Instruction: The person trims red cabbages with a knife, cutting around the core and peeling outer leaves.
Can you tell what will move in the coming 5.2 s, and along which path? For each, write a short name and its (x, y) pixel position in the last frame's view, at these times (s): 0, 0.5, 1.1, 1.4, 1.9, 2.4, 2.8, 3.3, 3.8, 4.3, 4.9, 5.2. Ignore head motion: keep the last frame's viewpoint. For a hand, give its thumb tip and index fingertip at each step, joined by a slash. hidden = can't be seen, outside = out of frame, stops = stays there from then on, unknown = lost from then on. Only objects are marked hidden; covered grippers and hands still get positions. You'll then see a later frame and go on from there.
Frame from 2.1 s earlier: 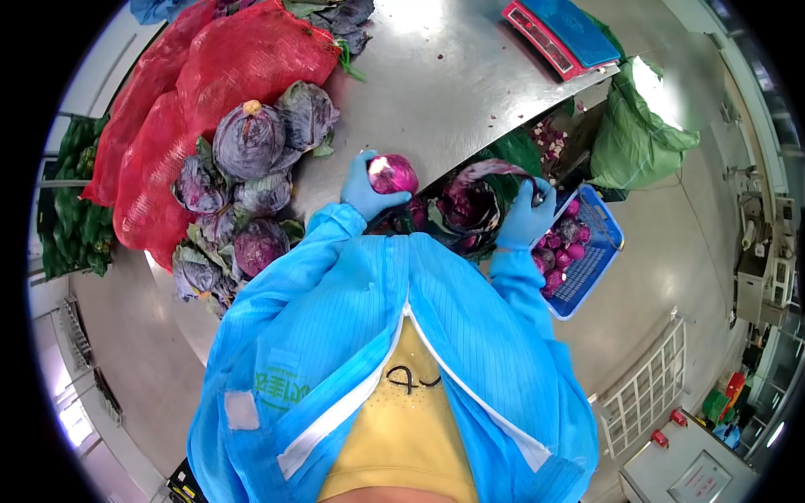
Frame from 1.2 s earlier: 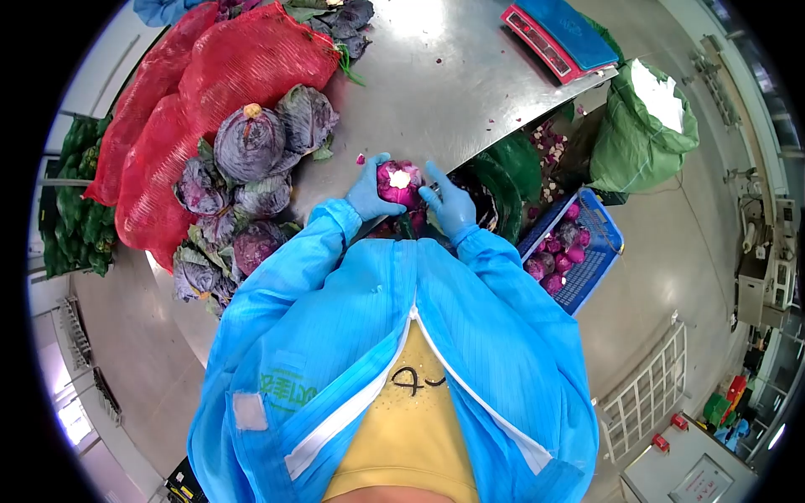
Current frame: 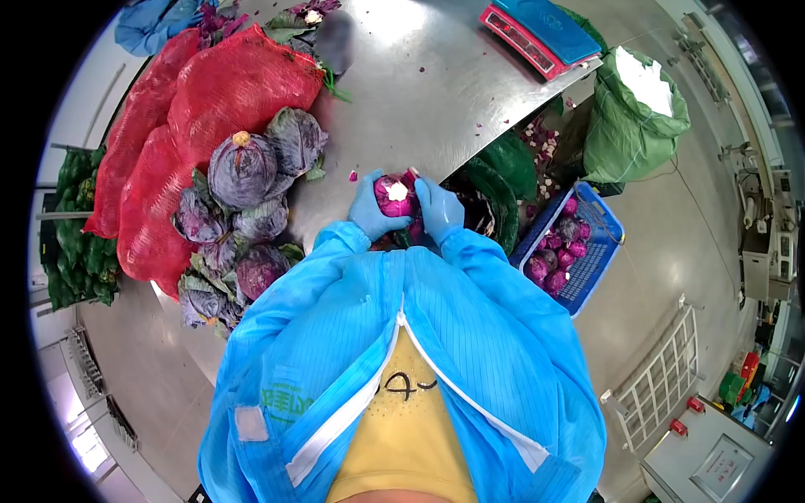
trimmed red cabbage: (395, 195) (392, 200) (392, 202) (394, 203) (384, 201) (378, 203) (377, 196) (356, 195) (368, 198) (369, 202) (367, 202) (375, 203)
small paring knife: (415, 176) (423, 173) (419, 167) (416, 167) (461, 196) (389, 181) (463, 177) (395, 199) (392, 186) (400, 184) (379, 188) (380, 189)
left hand: (405, 222)/(377, 176) (404, 226)/(376, 176) (404, 230)/(379, 177) (403, 232)/(377, 178) (394, 231)/(365, 179) (388, 233)/(370, 178) (385, 216)/(359, 175) (359, 191)/(339, 189) (377, 199)/(346, 192) (375, 230)/(356, 175) (389, 222)/(349, 184) (391, 226)/(351, 185)
right hand: (417, 184)/(420, 174) (406, 177)/(414, 173) (407, 184)/(412, 184) (416, 179)/(426, 176) (443, 201)/(455, 185) (397, 207)/(403, 192) (445, 202)/(464, 189) (376, 216)/(384, 183) (387, 210)/(397, 190) (386, 196)/(390, 180) (387, 209)/(392, 194) (395, 210)/(399, 198)

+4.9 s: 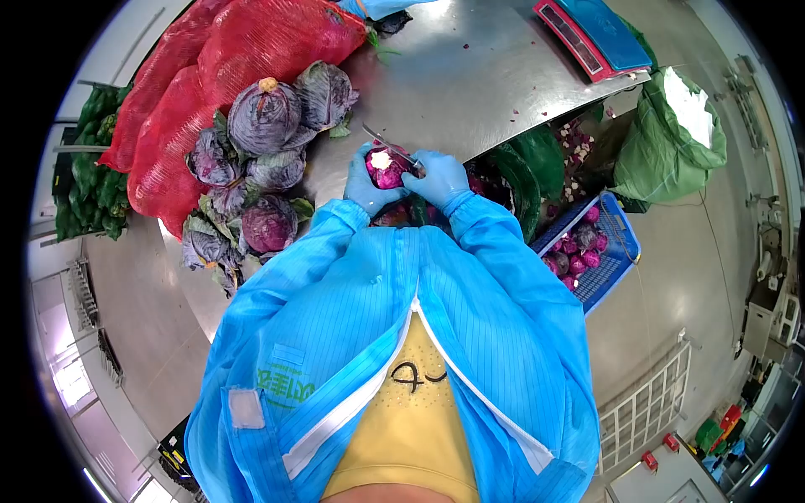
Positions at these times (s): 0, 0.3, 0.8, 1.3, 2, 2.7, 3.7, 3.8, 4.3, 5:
trimmed red cabbage: (387, 167) (395, 170) (393, 170) (394, 170) (402, 176) (383, 170) (367, 164) (366, 163) (389, 172) (393, 167)
small paring knife: (401, 155) (402, 156) (426, 168) (391, 172) (421, 139) (445, 153) (429, 173) (453, 173) (409, 161) (400, 158)
torn magenta cabbage leaf: hidden hidden hidden hidden hidden hidden (406, 183) (426, 179) hidden hidden
left hand: (406, 191)/(372, 147) (407, 196)/(374, 147) (407, 197)/(374, 144) (408, 198)/(380, 143) (413, 206)/(381, 147) (379, 198)/(349, 148) (356, 149)/(361, 163) (353, 148)/(360, 158) (398, 201)/(375, 144) (405, 195)/(372, 147)
right hand: (406, 178)/(414, 163) (414, 180)/(421, 168) (413, 174)/(426, 149) (409, 177)/(415, 167) (401, 164)/(411, 167) (426, 161)/(441, 147) (423, 175)/(428, 168) (444, 176)/(452, 169) (415, 174)/(418, 148) (412, 171)/(412, 149)

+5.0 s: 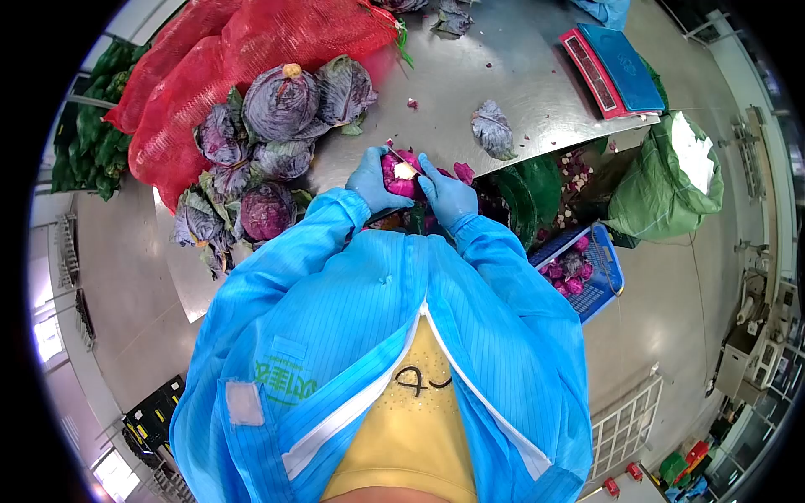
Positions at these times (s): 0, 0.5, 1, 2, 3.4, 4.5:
trimmed red cabbage: (401, 174) (405, 172) (404, 180) (383, 186) (383, 185) (392, 181)
small paring knife: (410, 166) (425, 150) (451, 151) (477, 152) (433, 148) (408, 167)
left hand: (410, 203)/(384, 151) (413, 201)/(385, 150) (410, 209)/(387, 155) (388, 220)/(369, 164) (391, 218)/(364, 168) (405, 207)/(372, 160)
right hand: (420, 181)/(423, 159) (426, 171)/(429, 161) (435, 157)/(448, 160) (460, 150)/(467, 150) (418, 175)/(423, 172) (401, 186)/(417, 173)

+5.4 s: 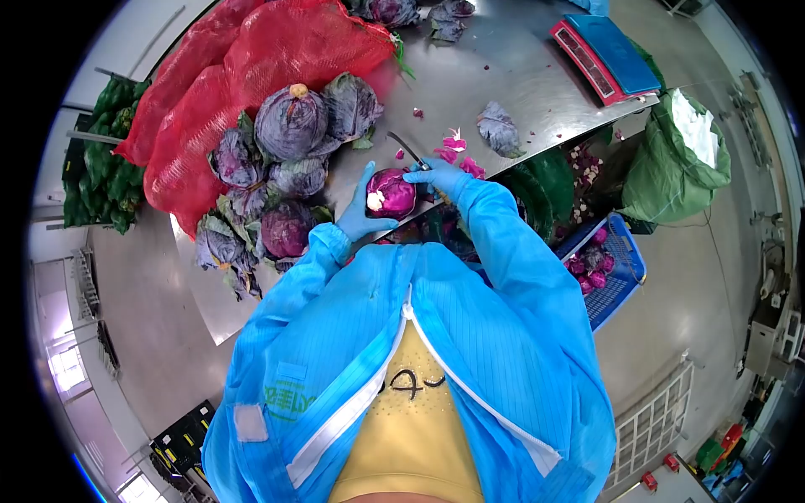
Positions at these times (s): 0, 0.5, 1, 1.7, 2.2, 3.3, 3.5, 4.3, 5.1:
trimmed red cabbage: (390, 194) (396, 191) (396, 194) (401, 186) (406, 186) (401, 185) (406, 187) (404, 194) (394, 187)
small paring knife: (414, 156) (410, 164) (481, 192) (428, 181) (482, 177) (425, 183) (417, 186) (412, 190) (428, 188)
left hand: (396, 226)/(373, 166) (406, 217)/(385, 166) (402, 207)/(382, 168) (417, 202)/(384, 165) (393, 174)/(396, 164) (417, 208)/(386, 164) (421, 209)/(391, 165) (409, 221)/(388, 170) (405, 213)/(372, 163)
right hand: (403, 177)/(411, 176) (417, 186)/(422, 179) (474, 195)/(477, 190) (422, 194)/(432, 181) (471, 172)/(483, 157) (420, 200)/(433, 189) (424, 198)/(435, 191) (425, 197)/(425, 185) (413, 195)/(421, 175)

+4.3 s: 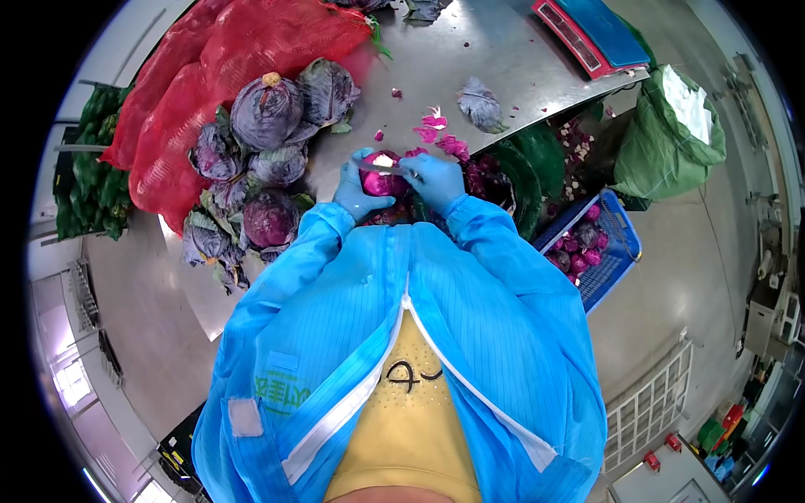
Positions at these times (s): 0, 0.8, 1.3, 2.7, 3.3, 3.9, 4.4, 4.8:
small paring knife: (391, 170) (408, 167) hidden (390, 151) (387, 144) (394, 135) (416, 134) (392, 145)
left hand: (391, 202)/(367, 151) (386, 194)/(350, 146) (381, 191)/(337, 153) (397, 190)/(364, 146) (397, 185)/(365, 144) (397, 194)/(363, 148) stops
right hand: (404, 176)/(405, 165) (393, 175)/(400, 155) (422, 155)/(431, 134) (399, 162)/(399, 144) (400, 155)/(398, 137) (403, 147)/(406, 137) (405, 139)/(416, 134) (403, 163)/(405, 148)

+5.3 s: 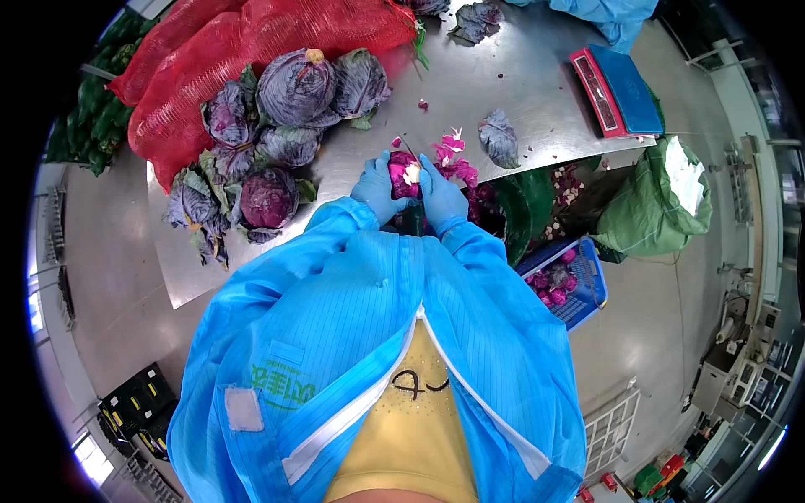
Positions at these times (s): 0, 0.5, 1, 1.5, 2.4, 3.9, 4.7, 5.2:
trimmed red cabbage: (405, 175) (410, 175) (398, 181) (395, 182) (382, 162) (387, 177) (406, 179) (401, 174)
small paring knife: (414, 157) (418, 157) (423, 156) (434, 137) (478, 171) (426, 151) (439, 189) (436, 194)
cupped magenta cabbage leaf: hidden hidden hidden hidden (446, 180) (479, 176) stops
left hand: (412, 204)/(383, 153) (411, 206)/(385, 156) (403, 213)/(378, 157) (395, 214)/(372, 160) (376, 167)/(365, 150) (397, 203)/(374, 152) (388, 165)/(406, 170) (393, 177)/(399, 165)
right hand: (421, 173)/(424, 160) (433, 161)/(435, 156) (413, 168)/(422, 159) (422, 152)/(425, 158) (464, 167)/(482, 159) (421, 169)/(427, 172) (406, 201)/(447, 170) (424, 201)/(443, 168)

